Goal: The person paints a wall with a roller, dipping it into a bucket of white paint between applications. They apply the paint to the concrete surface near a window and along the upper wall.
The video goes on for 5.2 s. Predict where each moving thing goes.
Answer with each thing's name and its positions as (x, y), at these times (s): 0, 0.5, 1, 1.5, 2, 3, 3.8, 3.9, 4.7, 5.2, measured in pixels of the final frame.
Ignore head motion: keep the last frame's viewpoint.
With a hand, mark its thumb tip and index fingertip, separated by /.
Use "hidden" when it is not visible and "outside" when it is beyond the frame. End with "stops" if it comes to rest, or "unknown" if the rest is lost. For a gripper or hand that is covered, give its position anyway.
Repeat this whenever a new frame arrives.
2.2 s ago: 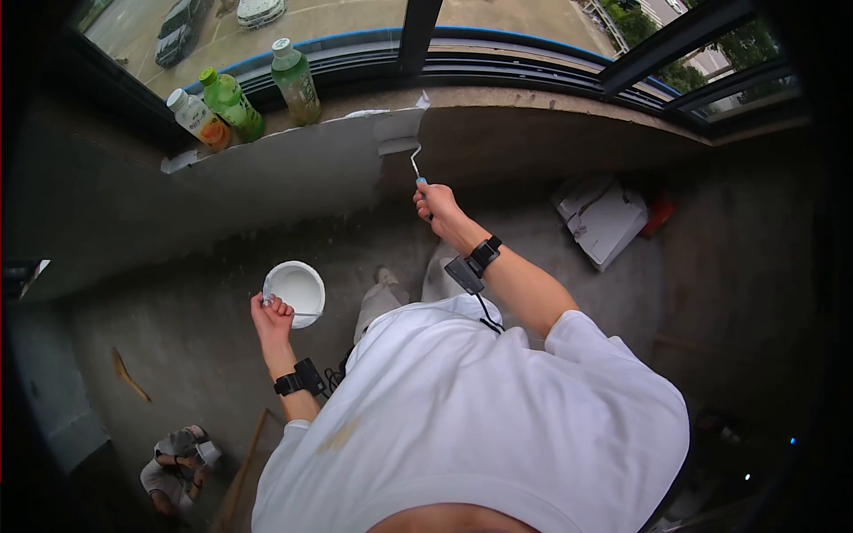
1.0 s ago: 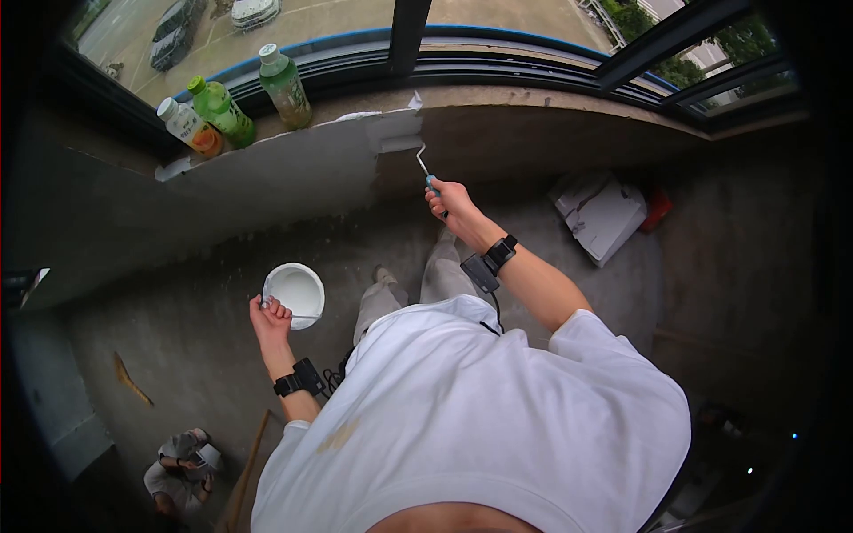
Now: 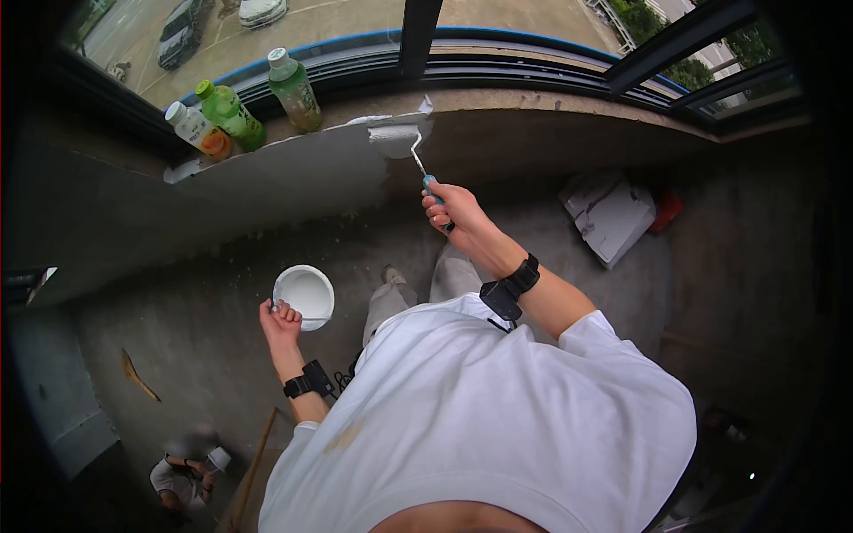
small paint roller with blue handle: (413, 148) (406, 149) (405, 171) (423, 159) (431, 155) (447, 155) (463, 145) (463, 143) (466, 142) (457, 150)
right hand: (432, 184)/(430, 194) (423, 181)/(421, 191) (408, 187)/(407, 196) (434, 182)/(433, 190) (443, 177)/(442, 188) (462, 179)/(460, 189) (481, 172)/(479, 185) (481, 174)/(480, 187) (488, 177)/(484, 188) (473, 177)/(472, 189)

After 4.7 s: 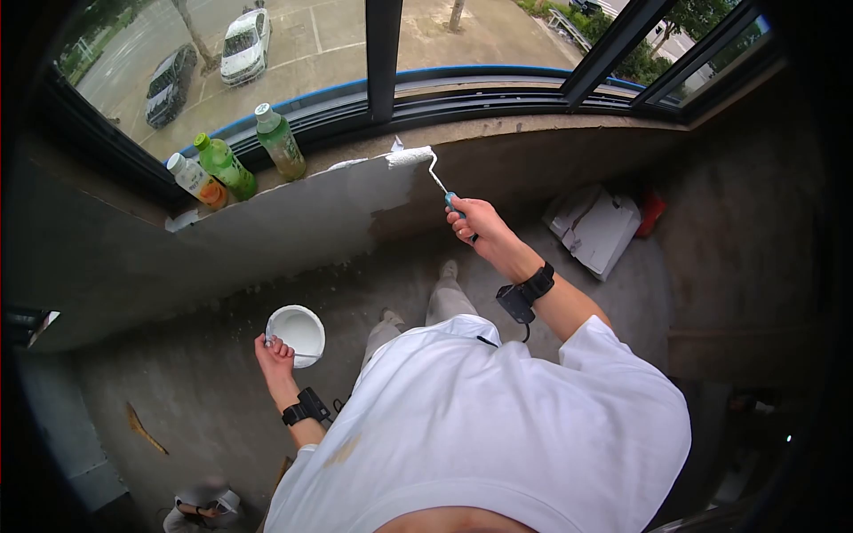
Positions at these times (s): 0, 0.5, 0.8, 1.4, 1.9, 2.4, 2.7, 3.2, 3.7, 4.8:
small paint roller with blue handle: (431, 169) (425, 180) (435, 168) (434, 176) (440, 172) (457, 141) (469, 142) (461, 164) (466, 156) (469, 164)
white paint bucket: (295, 336) (301, 337) (300, 339) (302, 337) (303, 336) (304, 335) (302, 337) (305, 334) stops
right hand: (454, 198)/(452, 209) (443, 201)/(443, 212) (460, 196)/(459, 209) (453, 200)/(451, 211) (459, 197)/(457, 207) (474, 178)/(472, 189) (487, 183)/(483, 193) (481, 197)/(479, 208) stops

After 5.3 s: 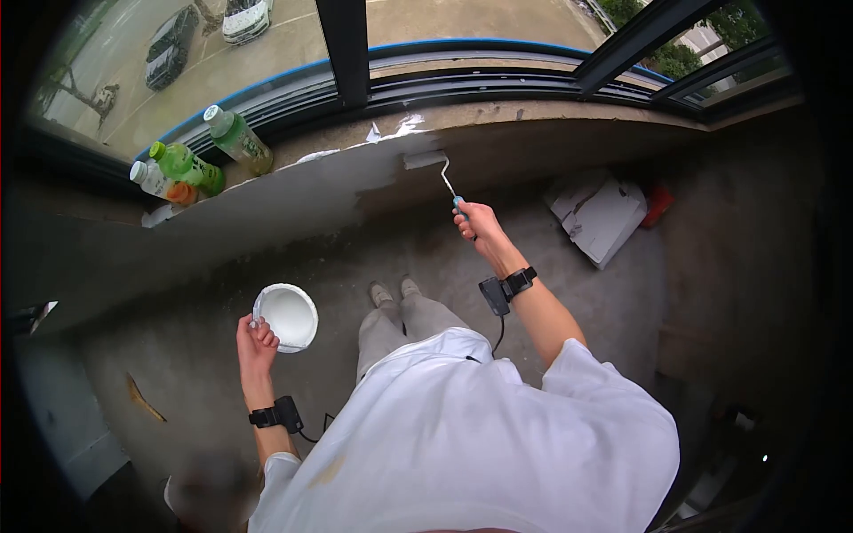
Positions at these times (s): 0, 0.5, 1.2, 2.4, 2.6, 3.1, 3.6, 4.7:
small paint roller with blue handle: (443, 173) (448, 167) (417, 181) (432, 181) (430, 176) (420, 180) (415, 195) (397, 201)
white paint bucket: (285, 317) (312, 296) (319, 281) (328, 264) (328, 266) (330, 278) stops
left hand: (248, 311)/(258, 320) (261, 294)/(274, 305) (292, 273)/(300, 281) (316, 261)/(318, 267) (316, 262)/(318, 268) (312, 273)/(316, 278) stops
right hand: (460, 198)/(458, 209) (468, 206)/(465, 217) (431, 208)/(429, 217) (435, 224)/(430, 230) (428, 214)/(423, 217) (418, 212)/(415, 220) (416, 226)/(414, 234) (403, 233)/(402, 240)

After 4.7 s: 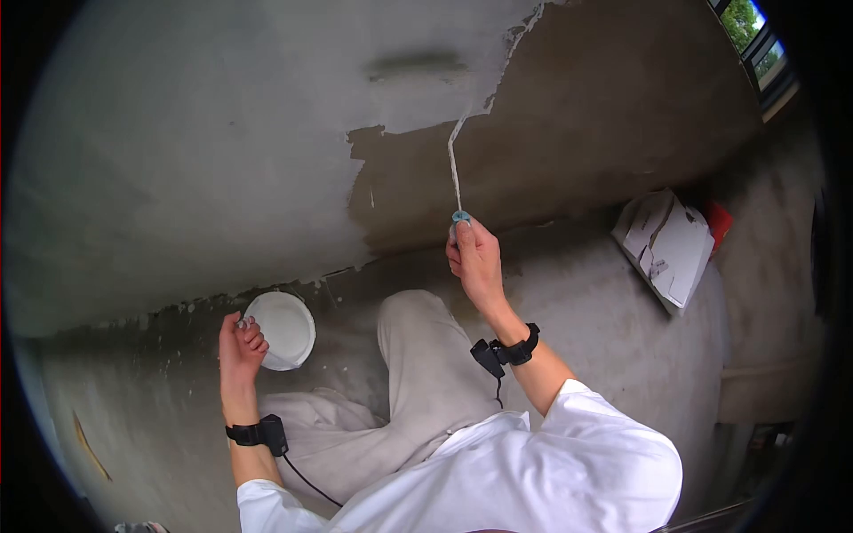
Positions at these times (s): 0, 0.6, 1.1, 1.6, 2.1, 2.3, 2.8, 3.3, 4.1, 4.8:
small paint roller with blue handle: (452, 140) (417, 191) (407, 176) (431, 175) (436, 203) (454, 168) (452, 196) (461, 179) (466, 190) (456, 210)
right hand: (459, 222)/(455, 246) (424, 262)/(421, 276) (417, 247)/(415, 263) (440, 251)/(437, 273) (447, 266)/(446, 287) (458, 243)/(451, 266) (459, 262)/(455, 280) (461, 242)/(454, 259) (463, 242)/(455, 256) (463, 266)/(463, 283)

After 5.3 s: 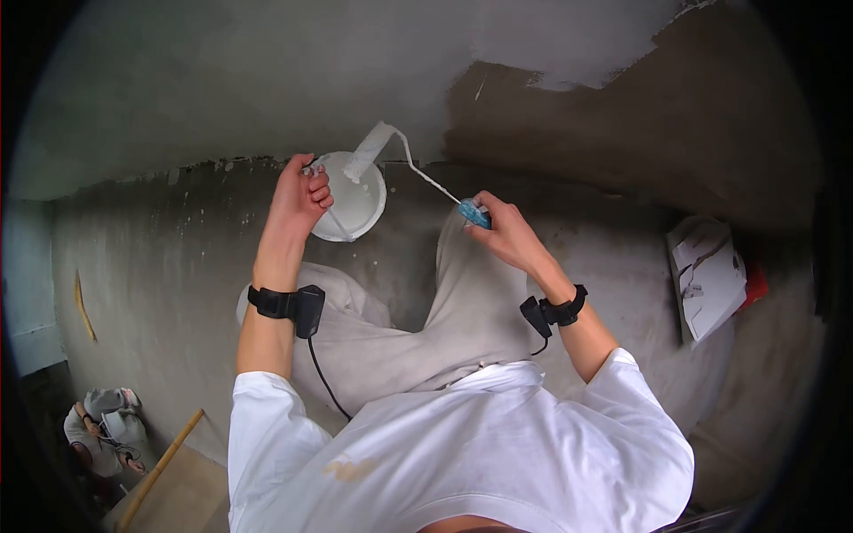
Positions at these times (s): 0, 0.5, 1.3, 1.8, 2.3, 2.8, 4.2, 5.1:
small paint roller with blue handle: (411, 164) (374, 205) (384, 189) (403, 186) (423, 181) (515, 137) (511, 139) (492, 161)
right hand: (472, 226)/(478, 219) (423, 226)/(422, 222) (453, 230)/(459, 221) (473, 228)/(478, 220) (488, 230)/(495, 220) (516, 222)/(506, 230) (504, 215)/(494, 224) (491, 219)/(484, 229)

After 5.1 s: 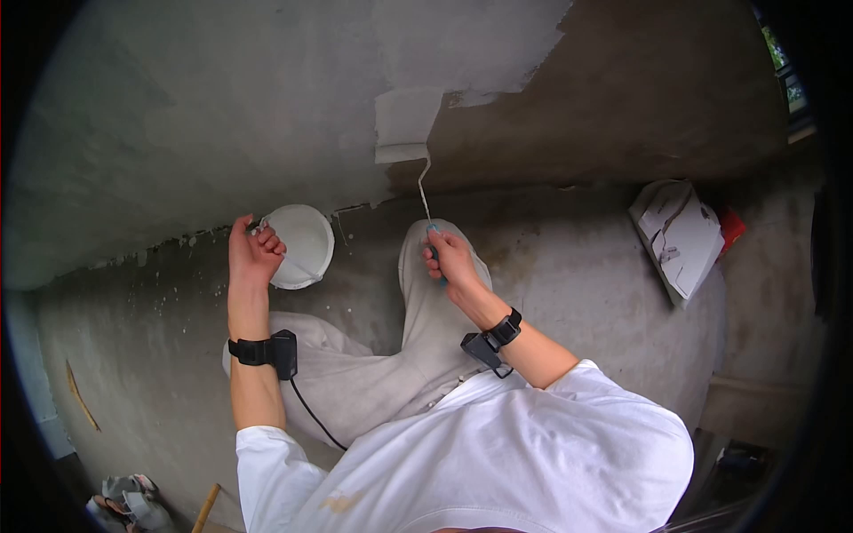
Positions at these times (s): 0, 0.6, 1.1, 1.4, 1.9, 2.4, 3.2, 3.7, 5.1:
small paint roller with blue handle: (421, 179) (441, 140) (444, 144) (456, 153) (476, 115) (474, 150) (471, 156) (452, 88) (444, 148)
right hand: (433, 232)/(429, 244) (448, 216)/(442, 228) (455, 210)/(449, 220) (470, 211)/(464, 218) (483, 173)/(473, 178) (479, 202)/(473, 215) (478, 213)/(472, 230) (477, 157)/(480, 172) (493, 168)/(499, 164)

